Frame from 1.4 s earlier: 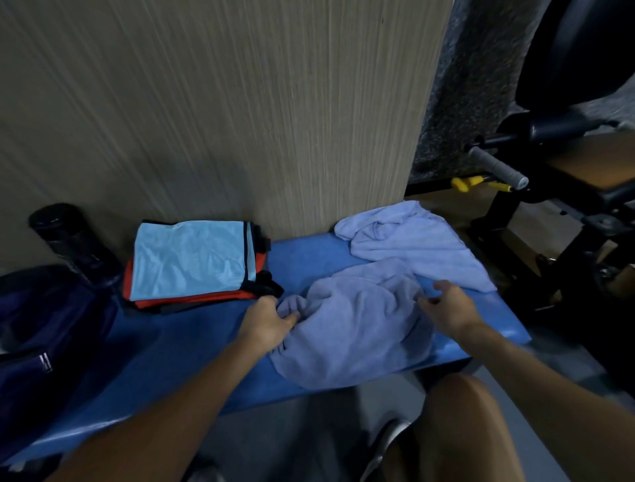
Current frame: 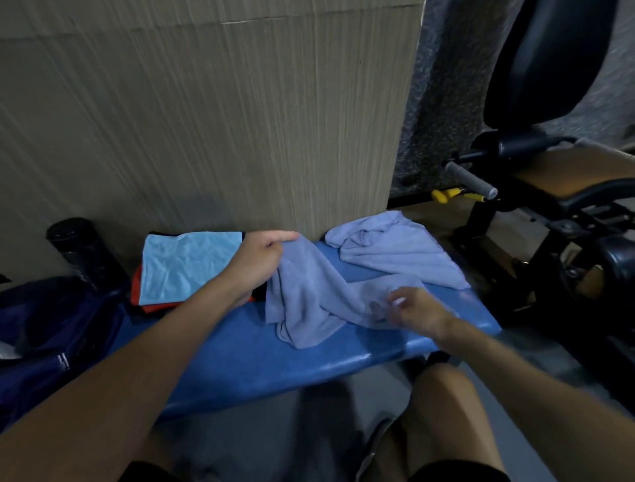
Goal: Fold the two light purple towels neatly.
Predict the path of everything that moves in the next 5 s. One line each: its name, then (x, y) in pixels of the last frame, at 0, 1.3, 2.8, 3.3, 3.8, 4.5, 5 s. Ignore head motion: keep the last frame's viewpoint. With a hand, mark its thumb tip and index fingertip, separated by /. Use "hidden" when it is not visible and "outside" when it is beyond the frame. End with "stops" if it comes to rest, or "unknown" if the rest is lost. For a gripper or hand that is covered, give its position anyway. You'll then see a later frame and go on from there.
light purple towel: (332, 296) (324, 294) (329, 340) (313, 265) (252, 274) (243, 245) (236, 269)
left hand: (271, 252)/(299, 237) (264, 266)/(273, 237) (270, 327)/(281, 309) (206, 209)/(218, 190) (108, 177)/(111, 147) (63, 168)/(63, 152) (62, 190)/(47, 171)
right hand: (384, 315)/(384, 306) (363, 315)/(360, 307) (390, 306)/(395, 302) (407, 205)/(411, 190) (383, 205)/(374, 172) (380, 131)/(372, 118) (368, 160)/(374, 163)

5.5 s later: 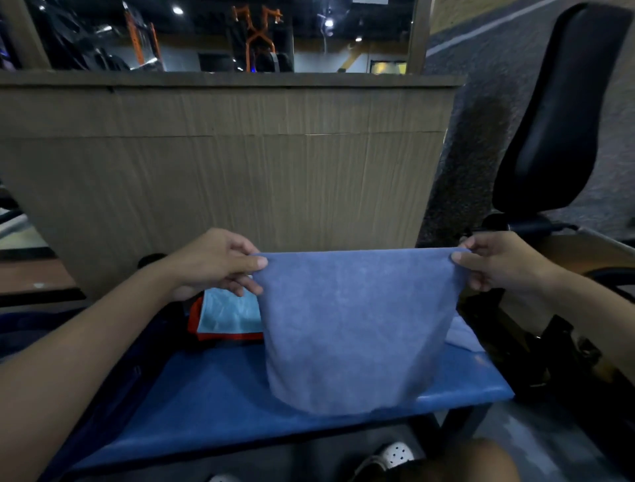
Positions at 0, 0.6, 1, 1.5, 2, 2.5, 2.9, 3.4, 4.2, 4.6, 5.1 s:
light purple towel: (357, 330) (391, 308) (372, 360) (369, 383) (366, 387) (368, 387) (369, 386) (369, 386) (409, 344) (426, 334) (432, 344)
left hand: (265, 265)/(260, 267) (319, 298)/(323, 303) (314, 358)/(303, 374) (346, 359)/(346, 360) (338, 348)/(334, 342) (337, 344)/(333, 339) (339, 342)/(341, 336) (327, 344)/(328, 343) (329, 296)/(329, 291) (333, 270)/(330, 263) (334, 267)/(329, 261)
right hand: (452, 256)/(460, 262) (477, 314)/(476, 318) (450, 398)/(446, 401) (414, 362)/(416, 356) (428, 359)/(428, 351) (423, 358)/(428, 350) (418, 353)/(420, 350) (428, 365)/(431, 367) (498, 305)/(516, 315) (527, 289)/(553, 297) (537, 289)/(565, 300)

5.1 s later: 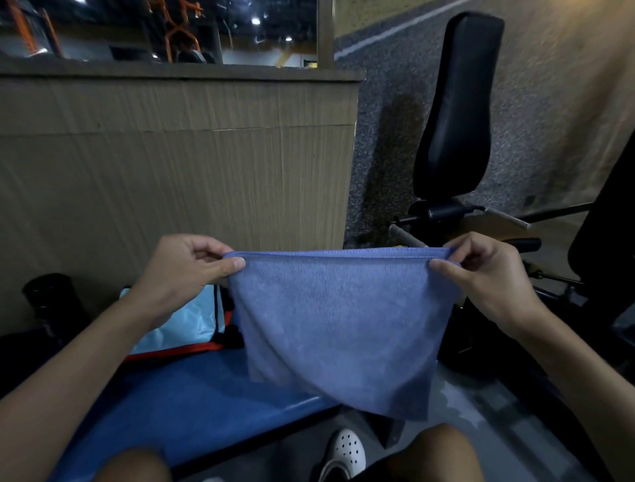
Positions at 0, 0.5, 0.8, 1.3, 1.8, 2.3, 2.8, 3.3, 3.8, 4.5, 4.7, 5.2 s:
light purple towel: (342, 328) (342, 322) (342, 336) (337, 274) (320, 366) (318, 361) (319, 361) (320, 357) (320, 362) (296, 387) stops
left hand: (242, 264)/(236, 259) (239, 267)/(236, 259) (247, 272)/(248, 272) (253, 246)/(254, 243) (242, 398)/(243, 397) (261, 337)/(259, 339) (261, 332)/(256, 342) (310, 362)/(313, 346) (294, 362)/(292, 342) (289, 375)/(284, 363) (284, 352)/(276, 358) (283, 342)/(277, 327)
right hand: (429, 263)/(450, 270) (435, 265)/(446, 255) (439, 276)/(437, 282) (422, 252)/(413, 248) (406, 377)/(399, 380) (377, 326)/(373, 327) (376, 327)/(373, 326) (324, 354)/(326, 345) (349, 352)/(357, 345) (318, 344)/(322, 340) (309, 342)/(307, 329) (318, 342)/(328, 340)

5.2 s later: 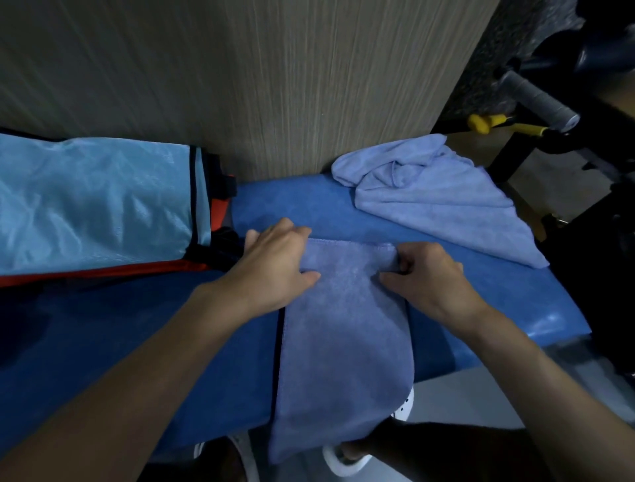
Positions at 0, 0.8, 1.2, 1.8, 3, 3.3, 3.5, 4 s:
light purple towel: (345, 343) (356, 338) (357, 342) (356, 344) (358, 341) (361, 298) (369, 310) (373, 324)
left hand: (319, 267)/(309, 236) (313, 264)/(321, 255) (309, 275)/(318, 272) (331, 275)/(324, 246) (342, 314)/(340, 281) (338, 288)/(331, 259) (355, 332)/(332, 296) (362, 344)/(368, 279)
right hand: (383, 275)/(406, 278) (395, 261)/(398, 256) (410, 282)/(397, 277) (393, 285)/(394, 250) (389, 323)/(382, 280) (384, 295)/(402, 261) (390, 302)/(414, 289) (385, 344)/(387, 301)

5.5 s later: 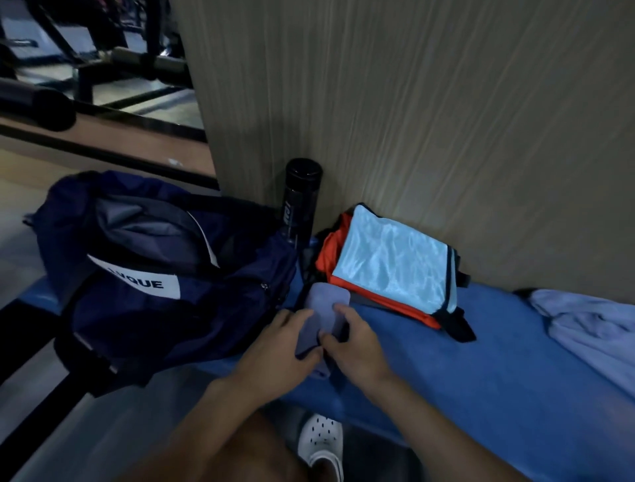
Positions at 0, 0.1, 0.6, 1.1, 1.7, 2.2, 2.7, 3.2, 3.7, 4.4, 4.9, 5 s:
light purple towel with lettering: (597, 336) (597, 336) (597, 336) outside outside outside outside (566, 435) (573, 430) (630, 411) outside outside
left hand: (320, 345)/(311, 307) (321, 344)/(314, 307) (477, 314)/(473, 312) (564, 310)/(556, 297) (606, 309)/(607, 304) outside outside (528, 364)/(511, 383) (536, 351)/(541, 358) (575, 319)/(595, 322) outside outside
right hand: (323, 330)/(335, 300) (323, 331)/(334, 302) (496, 355)/(492, 357) (619, 338)/(609, 319) outside outside outside outside outside outside outside outside

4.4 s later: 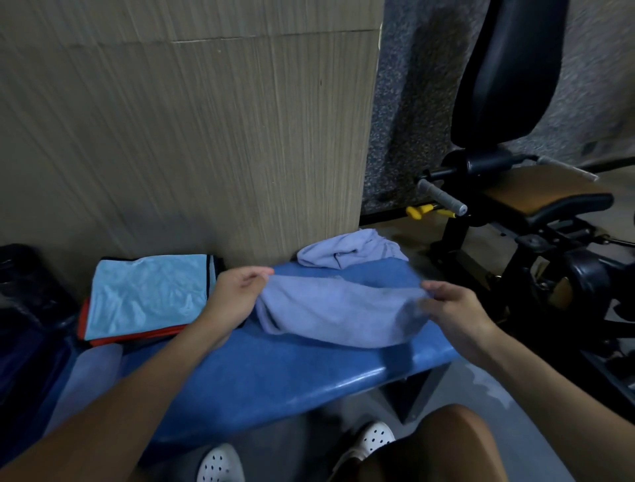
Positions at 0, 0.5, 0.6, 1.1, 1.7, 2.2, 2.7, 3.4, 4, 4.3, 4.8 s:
light purple towel with lettering: (339, 312) (324, 277) (321, 265) (310, 265) (315, 273) (306, 279) (327, 263) (325, 283) (325, 318) (328, 347) (325, 360)
left hand: (262, 276)/(274, 271) (234, 223)/(245, 208) (224, 202)/(234, 185) (171, 174)/(182, 163) (180, 190)/(182, 165) (174, 179)/(187, 153) (174, 187)/(185, 176) (205, 192)/(199, 195) (254, 328)/(252, 342) (270, 332)/(263, 348) (300, 324)/(301, 327)
right hand: (415, 304)/(418, 287) (426, 242)/(426, 226) (427, 240)/(426, 207) (460, 158)/(454, 162) (459, 172)/(458, 164) (464, 155)/(455, 160) (492, 160)/(484, 171) (461, 177)/(458, 187) (424, 328)/(421, 336) (403, 339)/(394, 343) (376, 320)/(378, 327)

